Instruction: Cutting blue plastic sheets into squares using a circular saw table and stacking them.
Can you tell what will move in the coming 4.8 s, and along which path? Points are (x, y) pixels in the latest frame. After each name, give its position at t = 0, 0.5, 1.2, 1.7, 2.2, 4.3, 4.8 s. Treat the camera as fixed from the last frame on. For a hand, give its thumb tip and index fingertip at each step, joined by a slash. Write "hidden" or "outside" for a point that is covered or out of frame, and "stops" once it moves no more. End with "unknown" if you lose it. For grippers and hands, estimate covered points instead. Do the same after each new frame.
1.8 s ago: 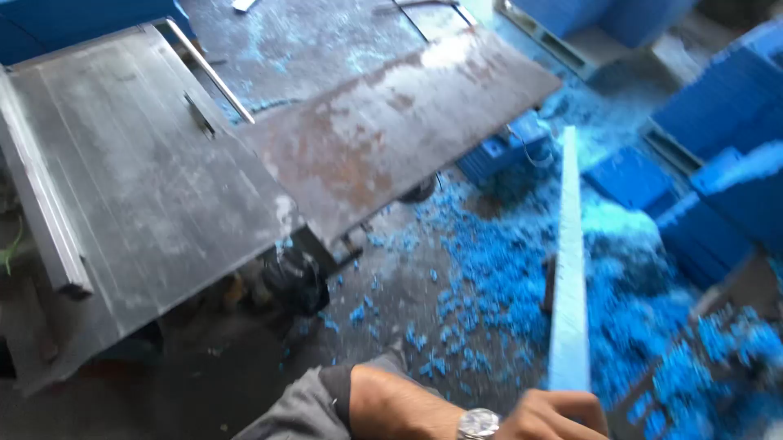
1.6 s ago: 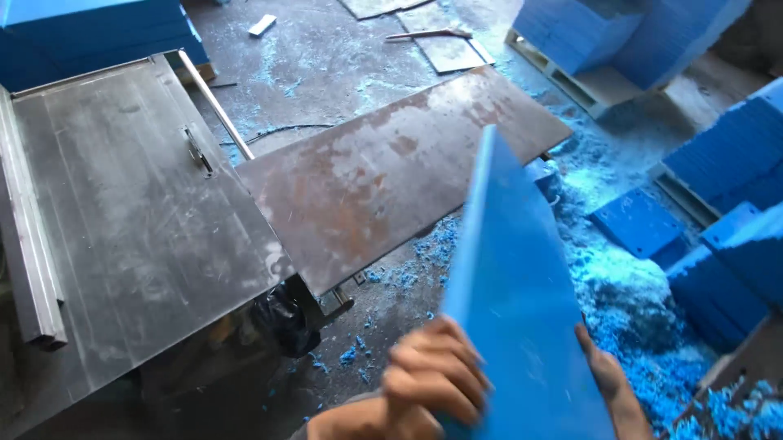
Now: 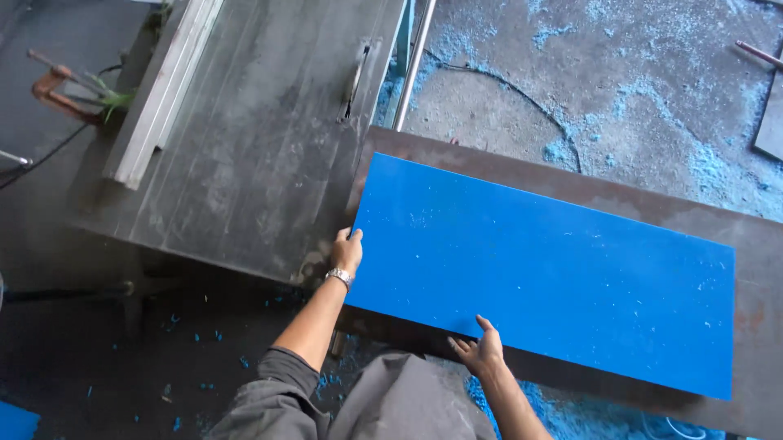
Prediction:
long blue plastic sheet: (538, 275) (512, 258) (458, 281) stops
left hand: (361, 230)/(356, 232) (492, 308)/(497, 289) (576, 362)/(599, 332) (569, 328)/(574, 296) outside outside (688, 37)/(689, 50)
right hand: (485, 318)/(472, 325) (538, 357)/(529, 359) outside outside outside unknown

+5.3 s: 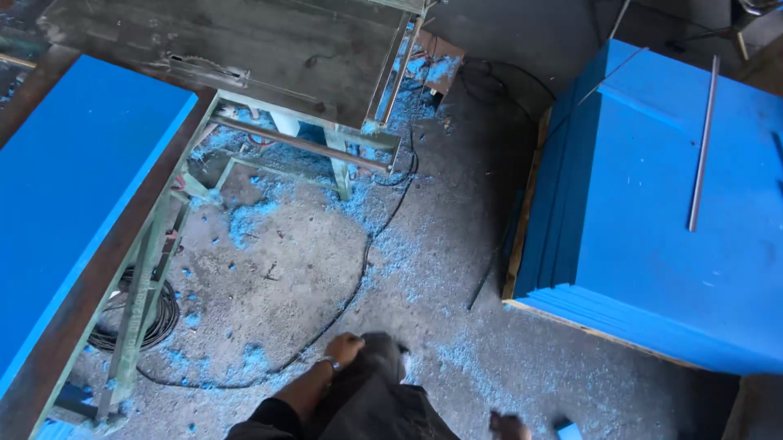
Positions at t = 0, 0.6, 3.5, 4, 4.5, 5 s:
red plug with black cord: hidden hidden (443, 84) (445, 93) (442, 47) (465, 11)
electrical socket box: hidden hidden (422, 92) (422, 92) (423, 64) (447, 23)
left hand: (366, 346)/(360, 347) (407, 245)/(401, 255) unknown
right hand: (496, 423)/(498, 428) (518, 279)/(516, 285) (446, 79)/(450, 82) (446, 97)/(454, 99) (433, 53)/(436, 55) (456, 18)/(460, 19)

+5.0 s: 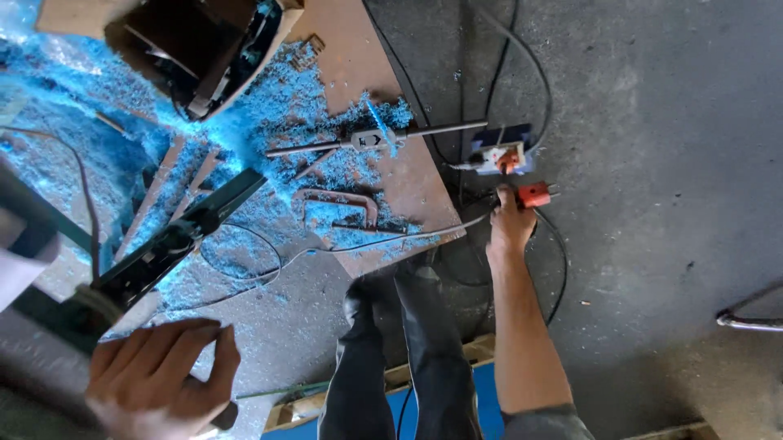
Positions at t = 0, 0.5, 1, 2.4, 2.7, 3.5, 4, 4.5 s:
red plug with black cord: (533, 194) (494, 294) (449, 280) (425, 250) (417, 245) (417, 247) (415, 242) (416, 241)
electrical socket box: (502, 154) (449, 213) (423, 221) (416, 221) stops
left hand: (224, 331)/(212, 332) (225, 331)/(210, 347) (228, 327)/(209, 344) (236, 315)/(214, 335) (236, 318)/(215, 334) (234, 324)/(211, 339) stops
right hand: (502, 188)/(506, 198) (471, 265)/(470, 271) (436, 269)/(434, 273) (436, 246)/(457, 222) (429, 248)/(442, 227) (423, 245)/(444, 241) (424, 241)/(442, 240) (425, 232)/(442, 229)

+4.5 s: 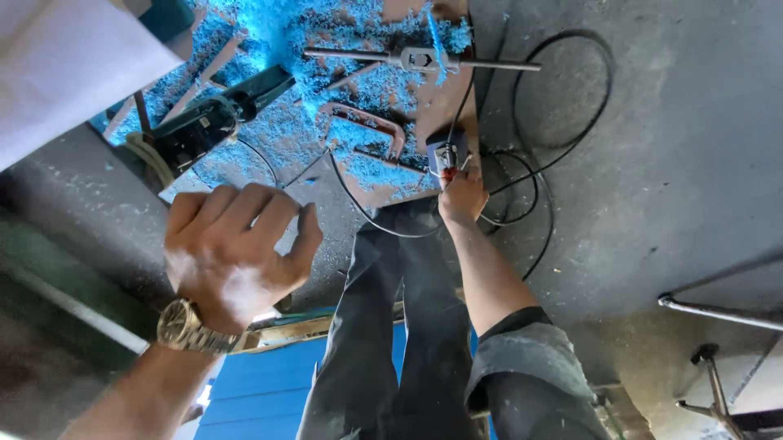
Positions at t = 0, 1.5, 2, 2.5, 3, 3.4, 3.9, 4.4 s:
red plug with black cord: (449, 175) (464, 190) stops
left hand: (307, 205)/(285, 215) outside unknown

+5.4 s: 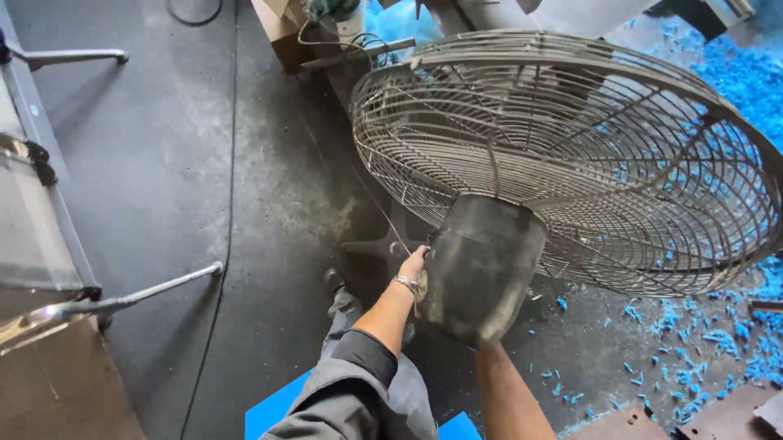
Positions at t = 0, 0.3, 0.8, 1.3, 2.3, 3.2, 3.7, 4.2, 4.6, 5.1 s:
metal pedestal fan: (508, 220) (468, 210) (402, 191) (408, 182) (437, 188) (434, 172) (456, 196) (456, 196) hidden hidden
left hand: (429, 244)/(439, 254) (405, 247)/(420, 255) (376, 249)/(393, 245) (375, 245)/(389, 237) (384, 249)/(396, 247) (344, 256)/(355, 262) unknown
right hand: (540, 288)/(534, 279) (519, 287)/(515, 277) (508, 284)/(509, 270) (514, 320)/(522, 299) (496, 333)/(515, 309) (409, 278)/(423, 260) unknown

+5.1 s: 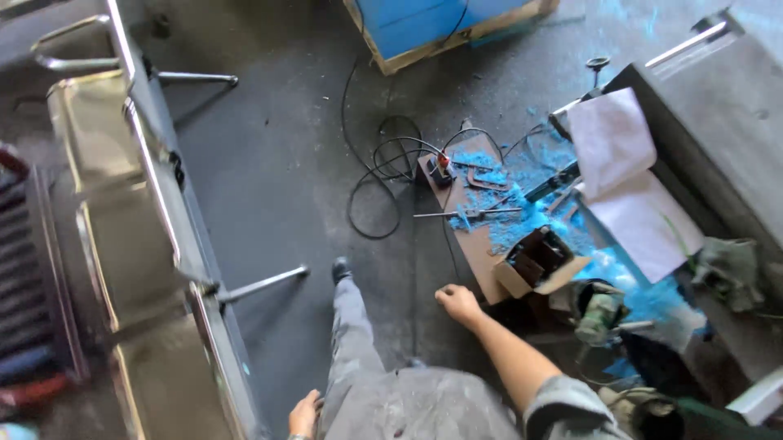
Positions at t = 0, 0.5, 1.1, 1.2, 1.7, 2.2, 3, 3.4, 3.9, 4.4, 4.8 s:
left hand: (315, 385)/(321, 391) (272, 176)/(273, 186) (332, 50)/(329, 62) (345, 45)/(341, 51) outside outside outside outside outside outside outside
right hand: (438, 294)/(442, 293) (416, 206)/(418, 214) (456, 54)/(455, 63) (467, 49)/(464, 58) (495, 95)/(488, 100) (624, 37)/(616, 42) outside outside outside outside (748, 49)/(730, 50)

